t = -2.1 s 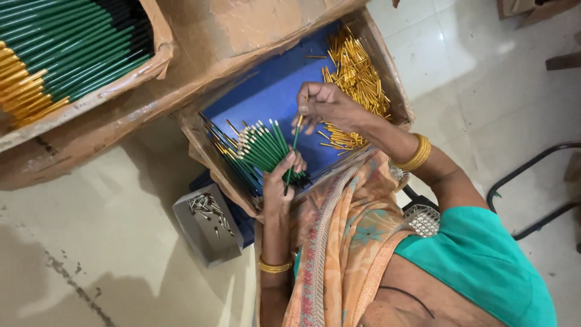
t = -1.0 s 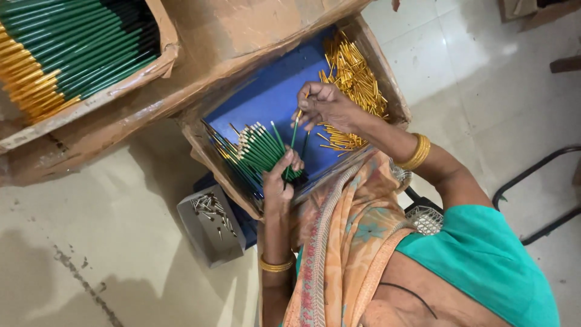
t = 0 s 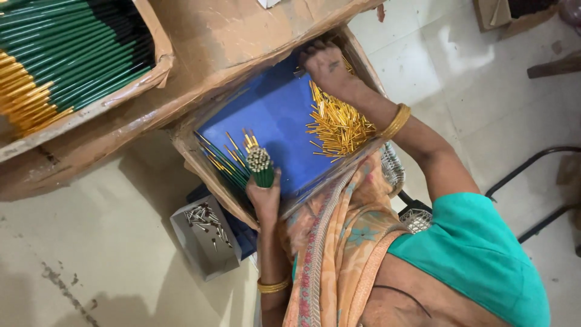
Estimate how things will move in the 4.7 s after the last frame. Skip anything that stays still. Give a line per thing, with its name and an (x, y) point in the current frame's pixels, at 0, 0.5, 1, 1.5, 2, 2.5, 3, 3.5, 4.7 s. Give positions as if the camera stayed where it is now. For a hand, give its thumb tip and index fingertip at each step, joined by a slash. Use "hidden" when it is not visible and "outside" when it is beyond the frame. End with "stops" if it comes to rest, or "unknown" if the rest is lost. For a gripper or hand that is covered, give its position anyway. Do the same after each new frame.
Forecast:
bundle of green brush handles: (261, 169) (262, 162) (270, 158) (262, 163) (262, 157) (285, 167) (259, 163) (259, 164) (254, 160)
green brush handle: hidden (284, 159) (294, 153) (292, 155) hidden hidden hidden hidden hidden
gold ferrule: hidden hidden hidden hidden hidden hidden (288, 107) (294, 129) hidden
left hand: (277, 171)/(269, 171) (286, 166)/(283, 160) (296, 159)/(289, 156) (287, 170)/(282, 171) (287, 159)/(285, 155) (289, 170)/(282, 168) (285, 166)/(281, 166) (285, 164)/(281, 162) (277, 163)/(278, 161)
right hand: (310, 64)/(302, 60) (295, 112)/(292, 116) (297, 126)/(297, 128) (308, 80)/(307, 76) (299, 108)/(297, 109) (291, 124)/(293, 127) (292, 102)/(292, 100) (296, 120)/(296, 125) (291, 111)/(290, 114)

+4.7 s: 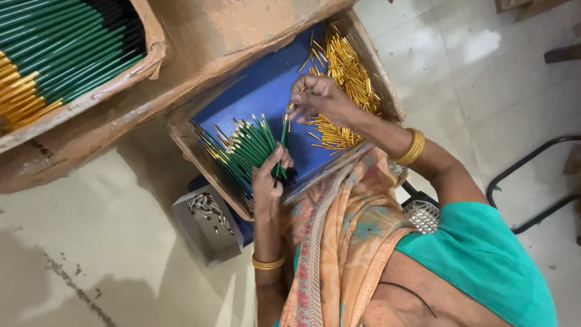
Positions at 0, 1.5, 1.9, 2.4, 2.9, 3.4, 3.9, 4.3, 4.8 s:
bundle of green brush handles: (256, 146) (261, 149) (275, 152) (254, 142) (260, 147) (260, 149) (264, 156) (266, 158) (259, 150)
left hand: (280, 150)/(281, 148) (285, 153)/(284, 148) (284, 154)/(273, 147) (280, 149)/(273, 139) (283, 148)/(282, 145) (280, 158)/(272, 154) (285, 162)/(272, 159) (287, 164)/(260, 164) (281, 156)/(272, 152)
right hand: (296, 96)/(295, 98) (300, 103)/(300, 107) (306, 66)/(306, 59) (311, 64)/(313, 57) (298, 97)/(299, 98) (327, 67)/(329, 67) (311, 52)/(317, 53) (307, 48)/(311, 50) (306, 55)/(312, 64)

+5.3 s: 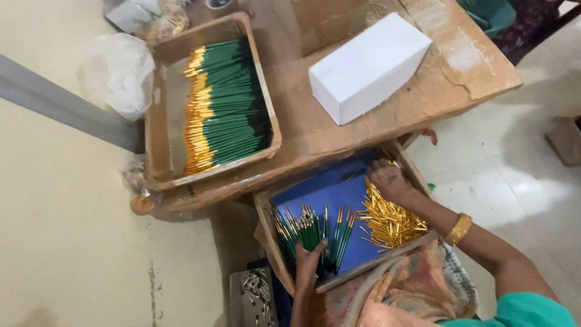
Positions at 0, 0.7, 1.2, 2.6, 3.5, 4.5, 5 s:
bundle of green brush handles: (310, 231) (311, 234) (304, 230) (321, 226) (326, 247) (308, 233) (315, 230)
left hand: (324, 239)/(307, 233) (329, 243)/(317, 241) (323, 235)/(321, 234) (335, 229)/(336, 235) (335, 255)/(323, 250) (327, 235)/(323, 231) (332, 235)/(334, 234)
right hand: (372, 178)/(373, 173) (351, 180)/(346, 164) (310, 187)/(310, 181) (350, 193)/(350, 196) (382, 186)/(381, 184) (342, 188)/(345, 192) (348, 192)/(348, 195)

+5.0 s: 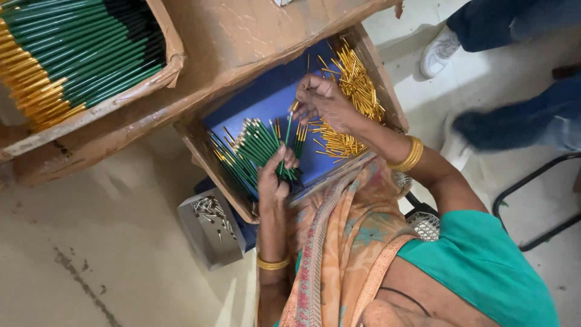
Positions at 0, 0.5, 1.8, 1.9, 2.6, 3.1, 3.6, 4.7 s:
bundle of green brush handles: (261, 145) (276, 164) (284, 152) (274, 153) (267, 140) (299, 154) (271, 148) (289, 160)
left hand: (283, 149)/(284, 147) (288, 161)/(278, 156) (288, 153)/(282, 149) (288, 153)/(281, 154) (288, 144)/(288, 138) (302, 160)/(295, 151) (294, 156)/(291, 156) (297, 162)/(290, 159)
right hand: (300, 94)/(300, 97) (318, 89)/(303, 82) (307, 107)/(306, 106) (309, 85)/(309, 78) (305, 93)/(305, 95) (311, 115)/(315, 120) (321, 91)/(321, 85) (311, 113)/(310, 113)

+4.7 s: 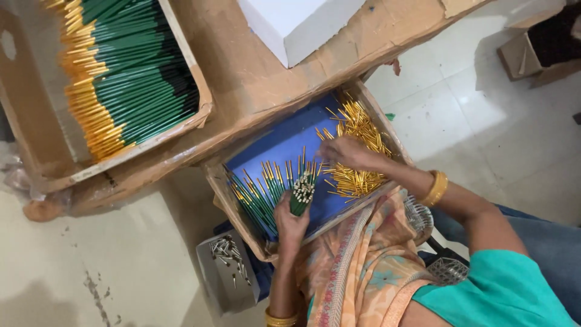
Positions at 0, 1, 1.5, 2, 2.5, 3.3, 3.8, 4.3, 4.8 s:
bundle of green brush handles: (301, 195) (285, 183) (291, 188) (287, 192) (285, 185) (266, 192) (261, 191) (270, 193) (291, 195)
left hand: (309, 198)/(302, 195) (307, 189)/(306, 187) (312, 188)/(308, 185) (302, 199)/(296, 195) (304, 192)/(304, 186) (280, 203)/(273, 196) (280, 194)/(279, 189) (290, 198)/(291, 195) (301, 202)/(289, 199)
right hand: (321, 154)/(321, 154) (322, 149)/(322, 154) (321, 158)/(322, 161) (339, 119)/(335, 110) (321, 149)/(319, 151) (317, 108)/(322, 109) (314, 152)/(309, 155) (313, 159)/(312, 163) (335, 112)/(337, 112)

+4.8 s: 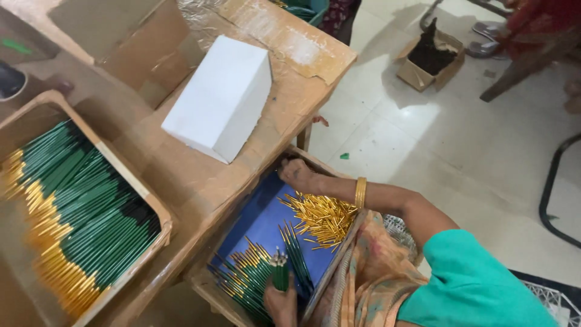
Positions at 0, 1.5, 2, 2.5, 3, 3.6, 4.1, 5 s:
bundle of green brush handles: (280, 271) (280, 282) (264, 284) (264, 279) (302, 265) (261, 280) (266, 275) (271, 274)
gold ferrule: hidden hidden hidden hidden hidden (273, 230) (281, 243) hidden
left hand: (291, 273)/(281, 275) (289, 281)/(281, 277) (280, 278)/(264, 293) (286, 270)/(283, 266) (304, 280)/(292, 262) (279, 273)/(278, 266) (287, 267)/(285, 262) (281, 269)/(278, 276)
right hand: (285, 179)/(287, 178) (280, 234)/(283, 223) (273, 229)/(272, 227) (276, 234)/(280, 235) (280, 198)/(283, 194) (270, 222)/(271, 222) (278, 234)/(281, 236) (307, 253)/(307, 254)

